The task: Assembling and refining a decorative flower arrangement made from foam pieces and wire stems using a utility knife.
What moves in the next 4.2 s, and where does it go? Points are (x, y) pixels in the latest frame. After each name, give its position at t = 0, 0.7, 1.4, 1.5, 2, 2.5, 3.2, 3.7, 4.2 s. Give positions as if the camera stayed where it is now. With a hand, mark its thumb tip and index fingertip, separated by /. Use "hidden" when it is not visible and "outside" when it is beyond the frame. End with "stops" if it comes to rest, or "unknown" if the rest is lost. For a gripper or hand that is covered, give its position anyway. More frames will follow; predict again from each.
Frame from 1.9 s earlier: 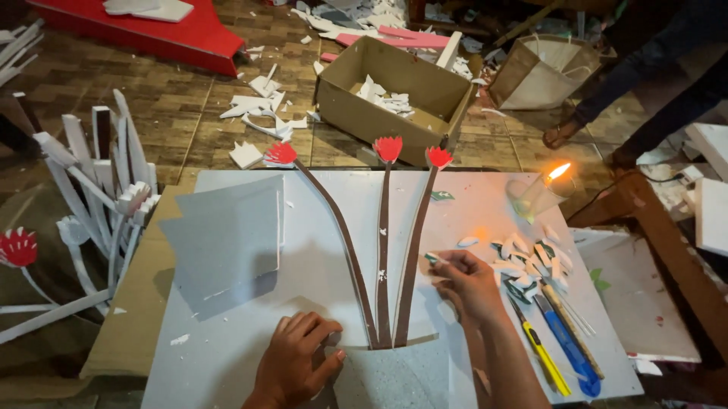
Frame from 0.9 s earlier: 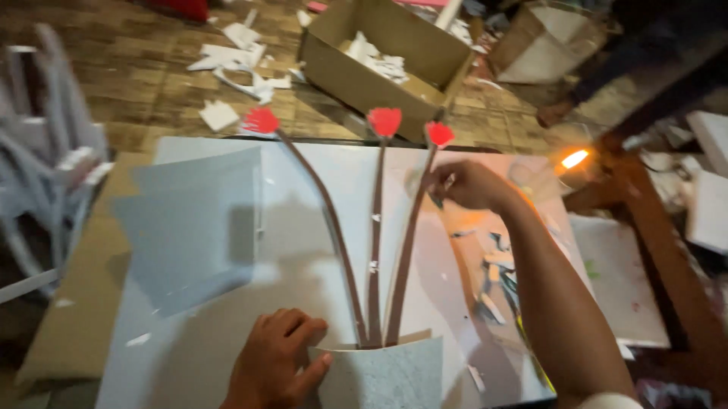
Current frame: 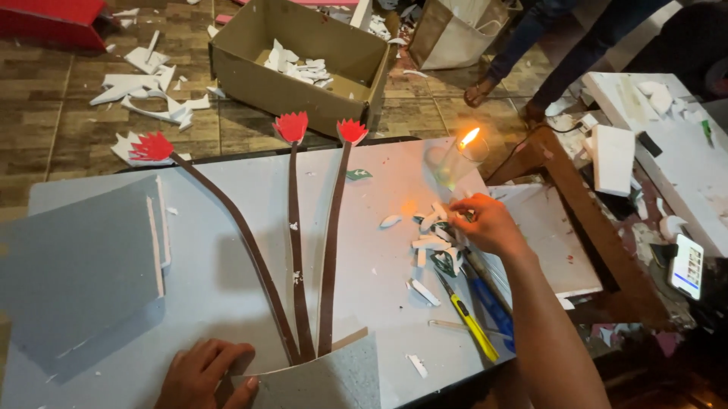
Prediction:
green foam leaf with white veins: (466, 216) (424, 224) (326, 193) (324, 181) (332, 168) stops
left hand: (255, 382)/(251, 355) (243, 332)/(248, 316) (320, 202)/(325, 185) (317, 187)/(324, 172) (326, 172)/(329, 162) (325, 174)/(327, 157) (320, 173)/(322, 146) (217, 320)/(216, 303) (219, 328)/(218, 315)
right hand: (452, 221)/(452, 211) (433, 235)/(429, 222) (360, 224)/(357, 220) (359, 228)/(356, 227) (355, 231)/(352, 231) (357, 227)/(352, 231) (358, 226)/(353, 232) (390, 229)/(382, 228) (473, 221)/(481, 214)

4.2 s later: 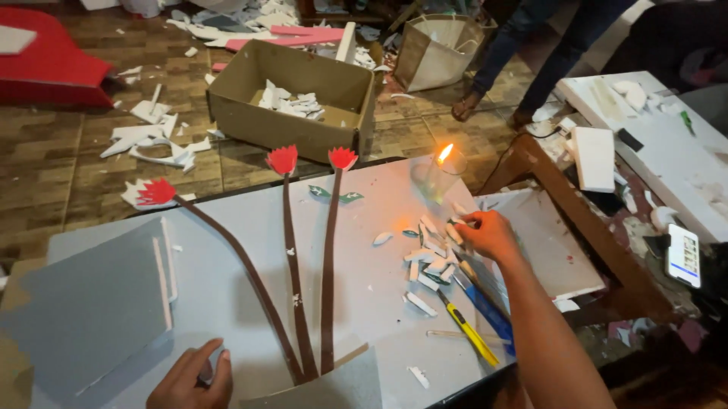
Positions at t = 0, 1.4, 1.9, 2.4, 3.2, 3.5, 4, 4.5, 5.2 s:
longer green foam leaf: hidden (395, 258) (342, 248) (329, 233) (297, 220) stops
left hand: (221, 361)/(219, 349) (211, 379)/(204, 361) (211, 378)/(205, 362) (214, 374)/(204, 360) (220, 374)/(214, 360) stops
right hand: (459, 230)/(467, 223) (399, 267)/(398, 260) (352, 241)/(345, 227) (331, 226)/(336, 216) (320, 212)/(307, 204) (311, 228)/(301, 219) (309, 229)/(299, 214) (409, 236)/(405, 225) (298, 223)/(295, 218)

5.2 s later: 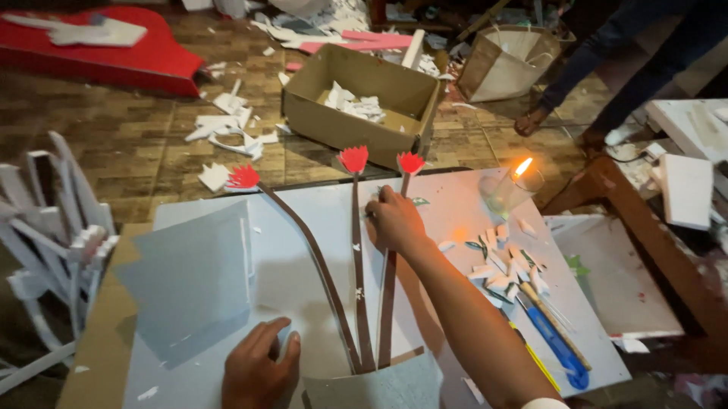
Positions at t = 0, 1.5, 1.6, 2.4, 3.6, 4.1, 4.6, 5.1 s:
yellow utility knife: (537, 361) (537, 361) (537, 361) (537, 361) (440, 307) (472, 340) (460, 350) (452, 344)
green foam leaf with white veins: hidden (400, 195) (402, 198) (402, 193) (400, 194) (438, 275) (440, 301) (439, 304)
longer green foam leaf: (371, 214) (474, 308) stops
left hand: (297, 341)/(290, 326) (386, 198)/(393, 199) (391, 201)/(393, 203) (391, 200)/(394, 198) (388, 197)/(395, 197) (423, 284)/(431, 277) (423, 308)/(433, 303) (422, 309)/(431, 307)
right hand: (371, 217)/(369, 213) (584, 369)/(581, 355) (590, 368)/(589, 354) (555, 356)/(562, 340) (448, 316)/(441, 319) (469, 353)/(474, 352) (459, 372)/(464, 342) (454, 370)/(458, 336)

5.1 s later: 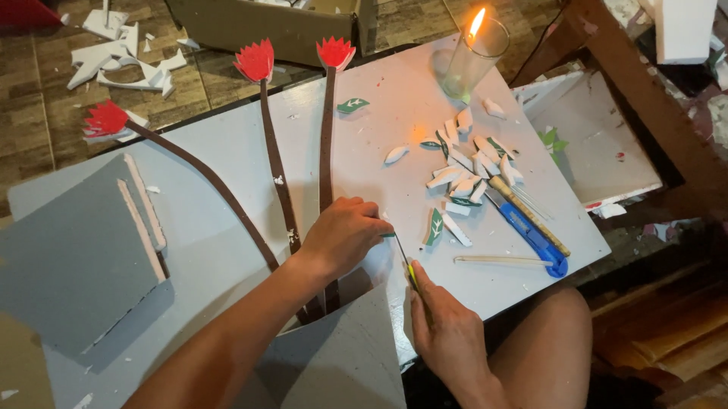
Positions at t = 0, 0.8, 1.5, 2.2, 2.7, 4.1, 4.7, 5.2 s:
yellow utility knife: (412, 274) (407, 273) (443, 260) (413, 262) (405, 259) (408, 259) (410, 266) (411, 264)
green foam leaf with white veins: (388, 234) (387, 235) (388, 236) (390, 235) (389, 235) (383, 227) (326, 103) (332, 101)
left hand: (376, 238)/(386, 234) (376, 238)/(386, 234) (376, 238)/(387, 235) (378, 232)/(389, 233) (375, 232)/(386, 235) (374, 234)/(383, 224) (306, 102)/(317, 102) (319, 105)/(330, 105)
right hand: (417, 301)/(418, 263) (415, 300)/(414, 261) (444, 273)/(433, 270) (418, 288)/(420, 249) (413, 285)/(414, 249) (417, 285)/(419, 249) (415, 285)/(414, 258) (417, 283)/(416, 256)

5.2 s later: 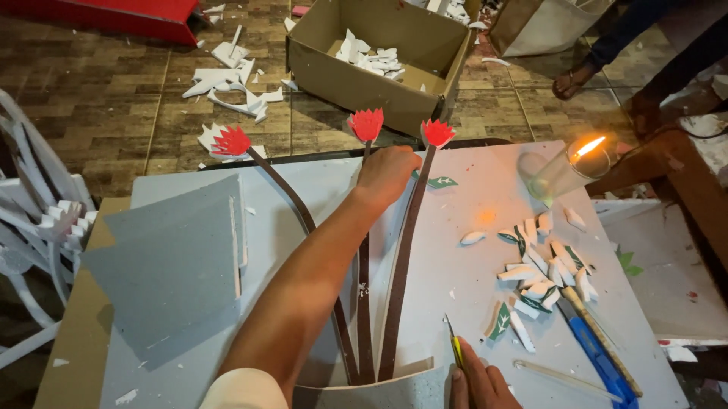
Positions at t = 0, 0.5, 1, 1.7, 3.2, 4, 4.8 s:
yellow utility knife: (457, 349) (455, 350) (463, 357) (463, 357) (463, 357) (463, 357) (482, 397)
green foam leaf with white veins: (441, 182) (441, 182) (441, 182) (440, 180) (435, 178) (445, 280) (444, 309)
green foam leaf with white veins: (416, 173) (417, 172) (409, 167) (407, 168) (407, 168) (398, 171) (398, 171)
left hand: (404, 174)/(413, 176) (413, 163)/(415, 171) (394, 176)/(397, 177) (408, 180)/(411, 169) (410, 185)/(410, 172) (427, 264)/(432, 258) (440, 310)/(449, 296)
right hand: (458, 369)/(461, 340) (458, 370)/(462, 342) (466, 353)/(482, 324) (440, 193)/(436, 171) (441, 188)/(437, 171) (454, 298)/(455, 266) outside

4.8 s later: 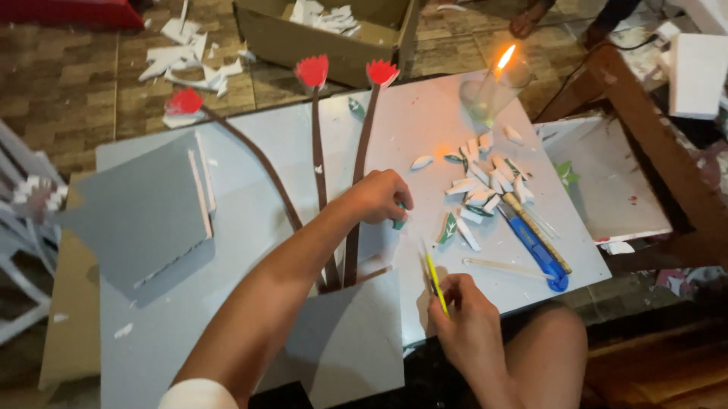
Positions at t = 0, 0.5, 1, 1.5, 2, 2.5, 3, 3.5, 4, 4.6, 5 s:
yellow utility knife: (435, 279) (423, 291) (413, 277) (410, 277) (409, 275) stops
green foam leaf with white veins: (400, 218) (407, 247) stops
left hand: (398, 220)/(405, 209) (405, 249)/(422, 240) stops
right hand: (434, 306)/(443, 291) (419, 317)/(424, 280) (414, 303)/(418, 268) (411, 301)/(414, 267) stops

